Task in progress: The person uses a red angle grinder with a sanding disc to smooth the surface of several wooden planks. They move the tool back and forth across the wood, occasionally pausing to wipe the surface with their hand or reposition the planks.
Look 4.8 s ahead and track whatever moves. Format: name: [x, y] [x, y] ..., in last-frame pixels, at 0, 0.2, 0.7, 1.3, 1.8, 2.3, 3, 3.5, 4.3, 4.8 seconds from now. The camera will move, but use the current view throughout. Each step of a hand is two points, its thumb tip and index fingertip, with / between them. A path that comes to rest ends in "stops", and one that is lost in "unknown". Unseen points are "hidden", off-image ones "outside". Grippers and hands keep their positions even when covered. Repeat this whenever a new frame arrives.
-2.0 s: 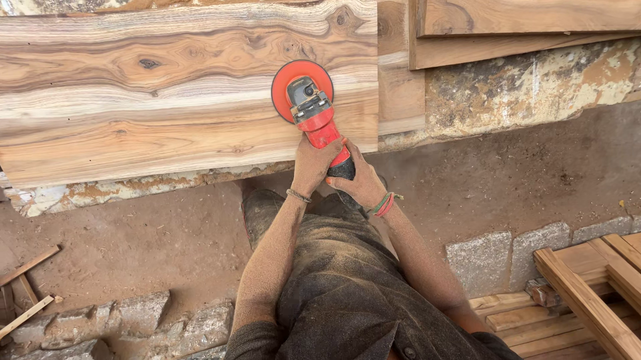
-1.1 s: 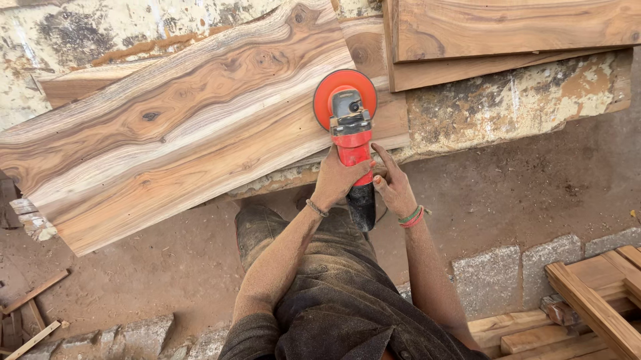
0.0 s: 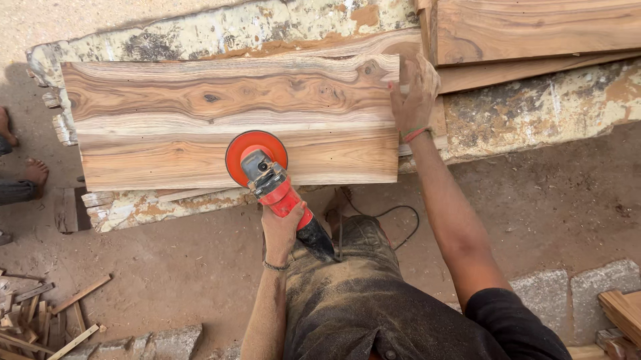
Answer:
red angle grinder with sanding disc: [278, 195] [306, 179] [384, 179] [369, 178] [375, 181] [361, 178] [301, 132] [335, 116] [419, 102] [485, 120]
long wooden plank with pale streaks and knots: [235, 122] [255, 140] [255, 140] [255, 140] [255, 140] [255, 140] [276, 106] [264, 104] [267, 116] [269, 102]
left hand: [301, 204]/[285, 186] [327, 189]/[313, 177] [399, 197]/[382, 178] [387, 197]/[369, 180] [392, 200]/[371, 184] [379, 199]/[359, 184] [320, 152]/[297, 134] [357, 125]/[331, 111] [441, 118]/[411, 97] [486, 152]/[457, 122]
right hand: [390, 81]/[411, 60] [366, 208]/[378, 161] [368, 230]/[401, 193] [358, 227]/[387, 194] [365, 227]/[386, 198] [350, 225]/[374, 194] [399, 151]/[407, 124] [396, 151]/[410, 124] [406, 154]/[414, 116] [450, 163]/[479, 133]

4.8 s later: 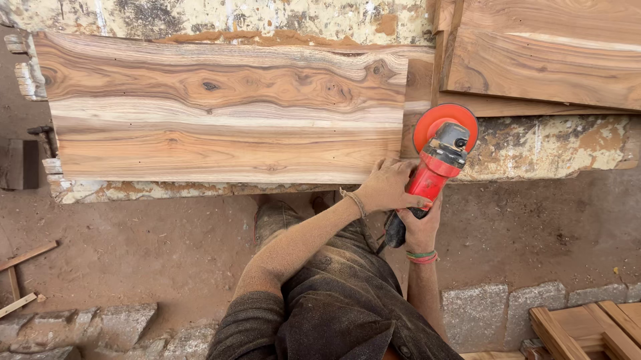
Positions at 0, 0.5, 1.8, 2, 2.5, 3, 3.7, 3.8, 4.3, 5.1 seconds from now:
red angle grinder with sanding disc: [434, 173] [497, 192] [112, 132] [85, 132] [114, 127] [224, 140] [352, 168] [375, 173] [387, 184] [401, 155]
long wooden plank with pale streaks and knots: [230, 113] [236, 130] stops
left hand: [428, 204]/[411, 167] [346, 195]/[351, 154] [117, 138]/[122, 131] [83, 135]/[95, 130] [121, 129]/[128, 126] [235, 150]/[239, 146] [369, 182]/[356, 170] [391, 189]/[375, 175] [403, 201]/[384, 184] [413, 174]/[410, 169]
right hand: [396, 207]/[426, 183] [449, 218]/[480, 201] [127, 183]/[140, 139] [106, 179]/[120, 132] [127, 173]/[141, 124] [221, 188]/[248, 144] [339, 213]/[364, 177] [360, 215]/[376, 187] [371, 226]/[386, 198] [378, 244]/[401, 211]

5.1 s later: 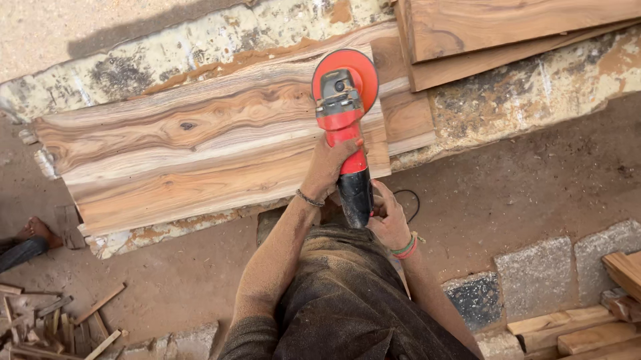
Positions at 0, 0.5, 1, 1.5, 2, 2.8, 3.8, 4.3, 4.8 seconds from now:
red angle grinder with sanding disc: [343, 128] [249, 162] [121, 198] [191, 198] [374, 176] [388, 231] [428, 110] [477, 15] [441, 5]
left hand: [358, 143]/[357, 138] [261, 168]/[252, 157] [129, 202]/[136, 201] [203, 204]/[202, 195] [389, 194]/[366, 181] [340, 199]/[330, 151] [291, 157]/[282, 113] [282, 161]/[274, 119] [270, 157]/[257, 118]
right hand: [357, 217]/[374, 179] [291, 232]/[269, 194] [145, 243]/[162, 214] [214, 246]/[231, 220] [363, 222]/[364, 219] [356, 265]/[358, 248] [396, 142]/[422, 146] [451, 36]/[492, 32] [426, 132]/[448, 133]

